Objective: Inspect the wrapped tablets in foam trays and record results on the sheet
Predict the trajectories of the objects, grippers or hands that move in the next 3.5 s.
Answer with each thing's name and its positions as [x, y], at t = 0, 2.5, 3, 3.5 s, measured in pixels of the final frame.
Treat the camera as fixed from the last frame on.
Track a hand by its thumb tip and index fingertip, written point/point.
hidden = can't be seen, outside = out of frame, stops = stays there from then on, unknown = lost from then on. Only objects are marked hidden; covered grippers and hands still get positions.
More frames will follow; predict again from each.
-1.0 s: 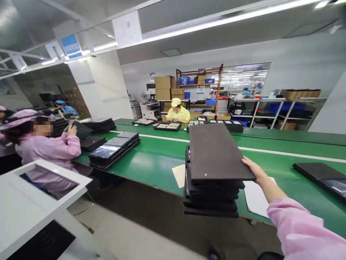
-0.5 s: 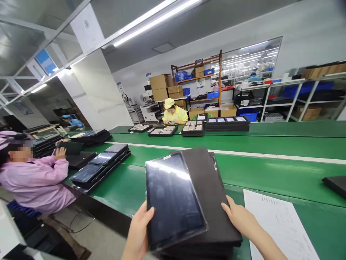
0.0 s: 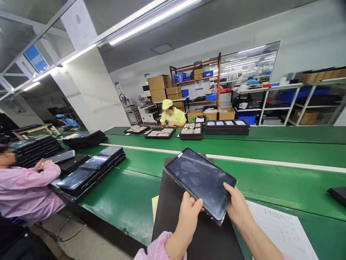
plastic-wrapped tablet: [201, 181] [203, 167] stops
yellow sticker sheet: [155, 207] [155, 207] [155, 207] [151, 224]
left hand: [202, 199]/[197, 193] [168, 214]/[183, 221] [147, 241]/[152, 248] outside

